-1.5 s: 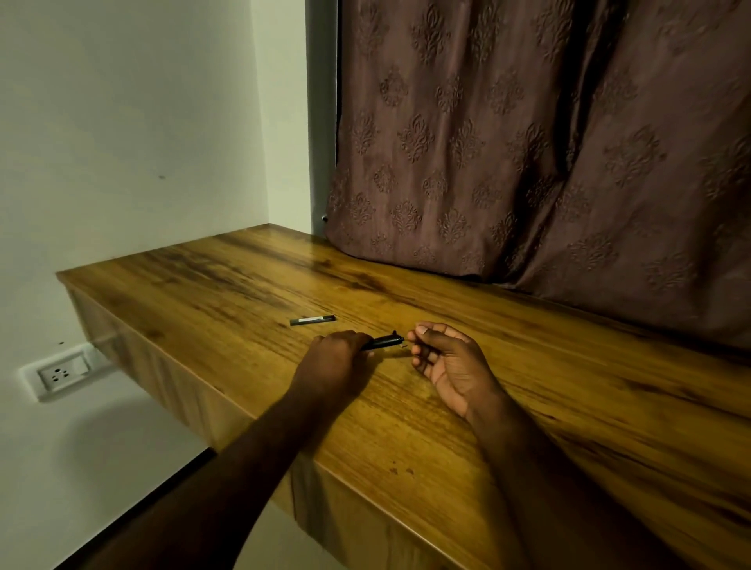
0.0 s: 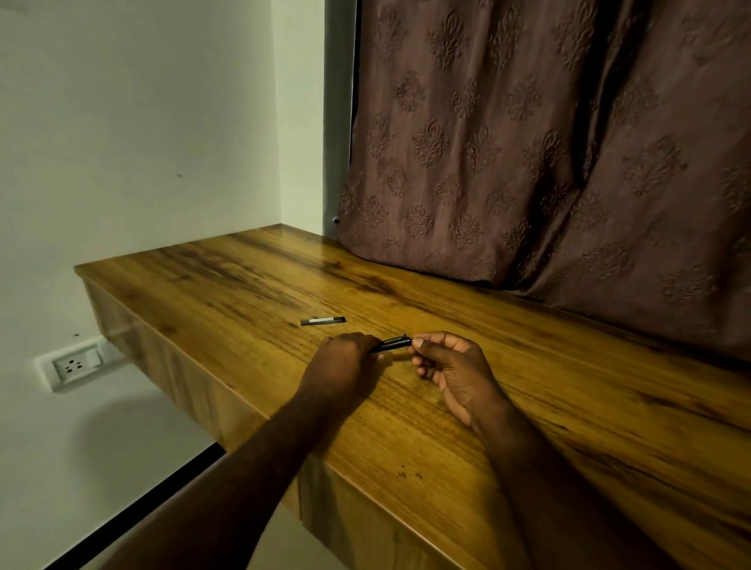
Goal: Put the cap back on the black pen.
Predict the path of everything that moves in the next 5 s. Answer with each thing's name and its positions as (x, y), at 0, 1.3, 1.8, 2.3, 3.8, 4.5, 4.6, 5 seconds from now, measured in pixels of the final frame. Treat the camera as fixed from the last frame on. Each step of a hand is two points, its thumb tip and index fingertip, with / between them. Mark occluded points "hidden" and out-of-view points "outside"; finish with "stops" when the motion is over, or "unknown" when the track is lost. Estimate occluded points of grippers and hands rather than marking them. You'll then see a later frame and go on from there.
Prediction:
left hand: (389, 352)/(387, 349) (388, 350)/(384, 353) (382, 347)/(372, 340) (373, 342)/(375, 339) (379, 356)/(389, 335) stops

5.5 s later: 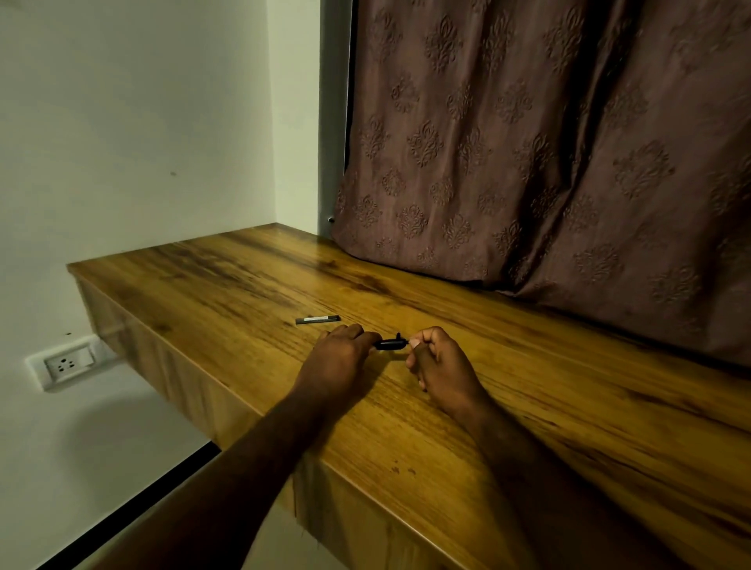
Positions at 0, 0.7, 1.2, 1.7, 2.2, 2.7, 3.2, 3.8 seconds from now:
black pen: (383, 344) (367, 330) (369, 329) (372, 335) (375, 339) (376, 339) (378, 341) (397, 328)
small black pen cap: (399, 336) (399, 336) (416, 331) (410, 335) (408, 336) (405, 338) (405, 338) (431, 312)
left hand: (386, 353)/(383, 340) (358, 342)/(362, 329) (359, 342)/(364, 328) (369, 349)/(368, 335) (368, 352)/(370, 336) (371, 354)/(372, 337) (368, 352)/(375, 337) (377, 344)/(372, 338)
right hand: (414, 338)/(407, 342) (418, 342)/(414, 340) (406, 332)/(399, 330) (411, 339)/(412, 333) (411, 340)/(410, 333) (407, 340)/(407, 336) (407, 331)/(403, 344) (422, 320)/(420, 324)

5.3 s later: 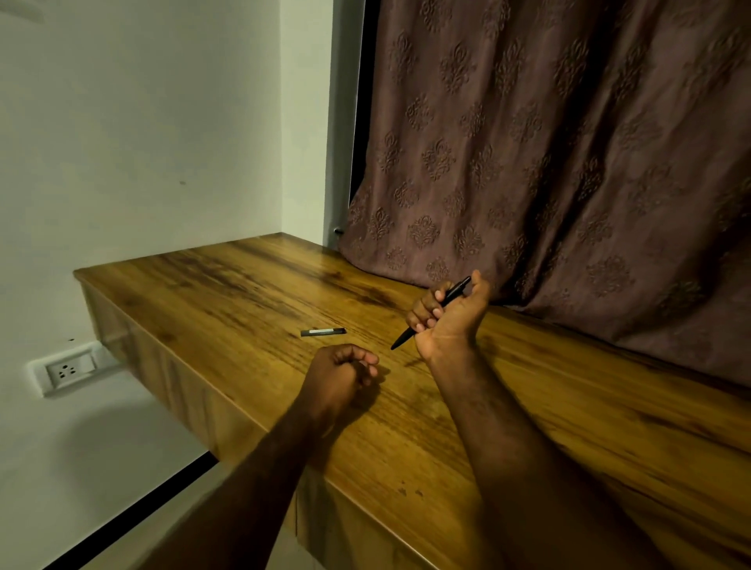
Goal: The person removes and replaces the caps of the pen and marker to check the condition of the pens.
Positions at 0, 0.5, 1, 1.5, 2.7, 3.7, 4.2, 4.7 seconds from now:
black pen: (431, 313) (432, 311) (437, 301) (439, 299) (437, 301) stops
left hand: (365, 372)/(377, 367) (365, 375)/(375, 367) (362, 368)/(374, 351) (362, 371)/(377, 356) (358, 375)/(376, 356) (357, 374)/(378, 356) stops
right hand: (472, 273)/(440, 297) (467, 273)/(445, 298) (479, 264)/(453, 286) stops

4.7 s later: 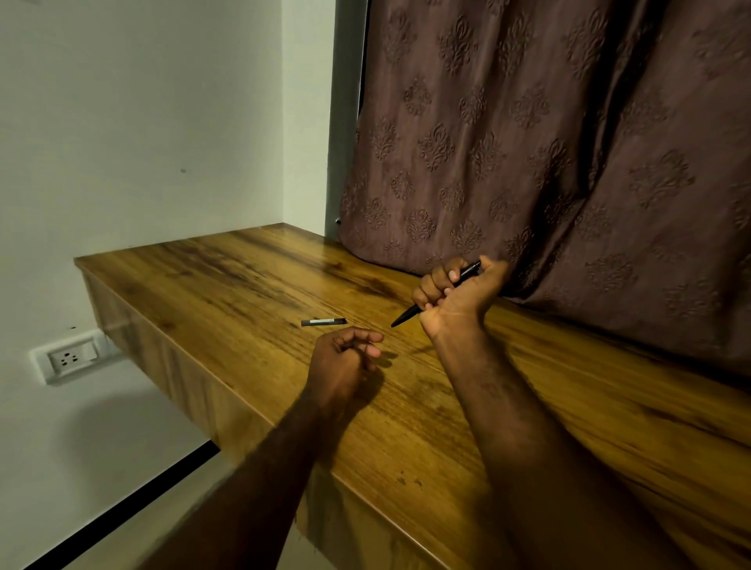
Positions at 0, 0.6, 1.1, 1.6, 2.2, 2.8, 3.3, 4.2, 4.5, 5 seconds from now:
black pen: (437, 295) (435, 294) (438, 295) (437, 295) (435, 296) (436, 297) (435, 297) (423, 271) (421, 267) (425, 264)
right hand: (478, 255)/(453, 277) (477, 255)/(453, 279) (480, 257)/(456, 278) (480, 257)/(454, 277) (476, 256)/(452, 277) (477, 258)/(453, 278) (476, 257)/(451, 277) (437, 244)/(455, 224) (433, 243)/(460, 222) (431, 252)/(465, 227)

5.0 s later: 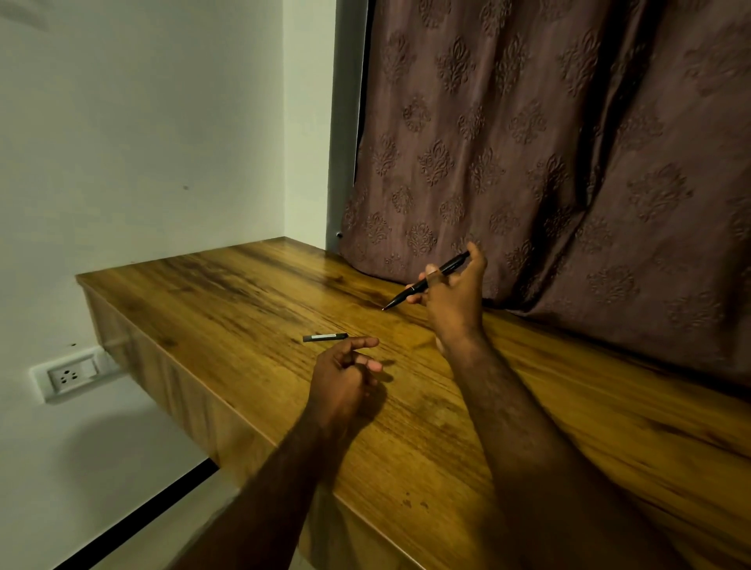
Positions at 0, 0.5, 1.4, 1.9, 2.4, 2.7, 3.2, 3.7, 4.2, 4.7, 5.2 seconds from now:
left hand: (364, 380)/(380, 348) (366, 377)/(378, 339) (376, 369)/(378, 336) stops

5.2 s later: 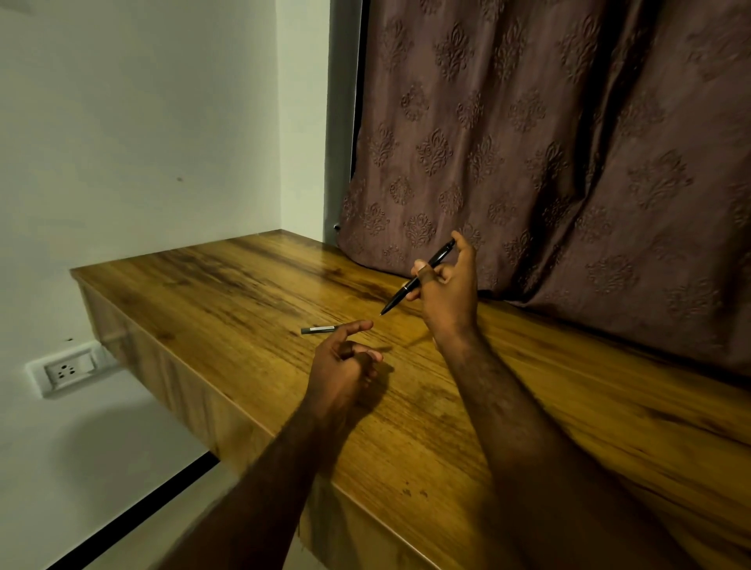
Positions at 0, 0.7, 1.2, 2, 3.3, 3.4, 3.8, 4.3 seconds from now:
black pen: (419, 276) (419, 283) (420, 282) (427, 278) (420, 288) (420, 288) (422, 288) (410, 295)
left hand: (373, 360)/(374, 325) (373, 359)/(375, 324) (378, 342)/(375, 324) (378, 344)/(364, 308) stops
right hand: (420, 261)/(453, 232) (422, 266)/(451, 239) (423, 267)/(455, 243) (429, 268)/(470, 248) (428, 274)/(459, 255) (429, 274)/(460, 257) (430, 274)/(461, 257) (417, 282)/(452, 264)

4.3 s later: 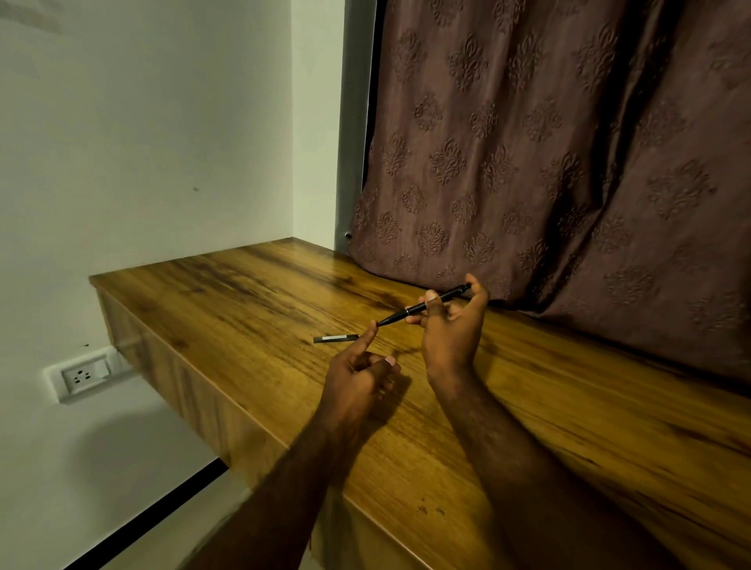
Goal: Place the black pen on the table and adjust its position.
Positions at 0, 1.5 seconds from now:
black pen: (424, 306) (387, 334)
left hand: (393, 360)/(376, 320) (358, 350)/(358, 346)
right hand: (431, 292)/(467, 275) (394, 321)/(429, 304)

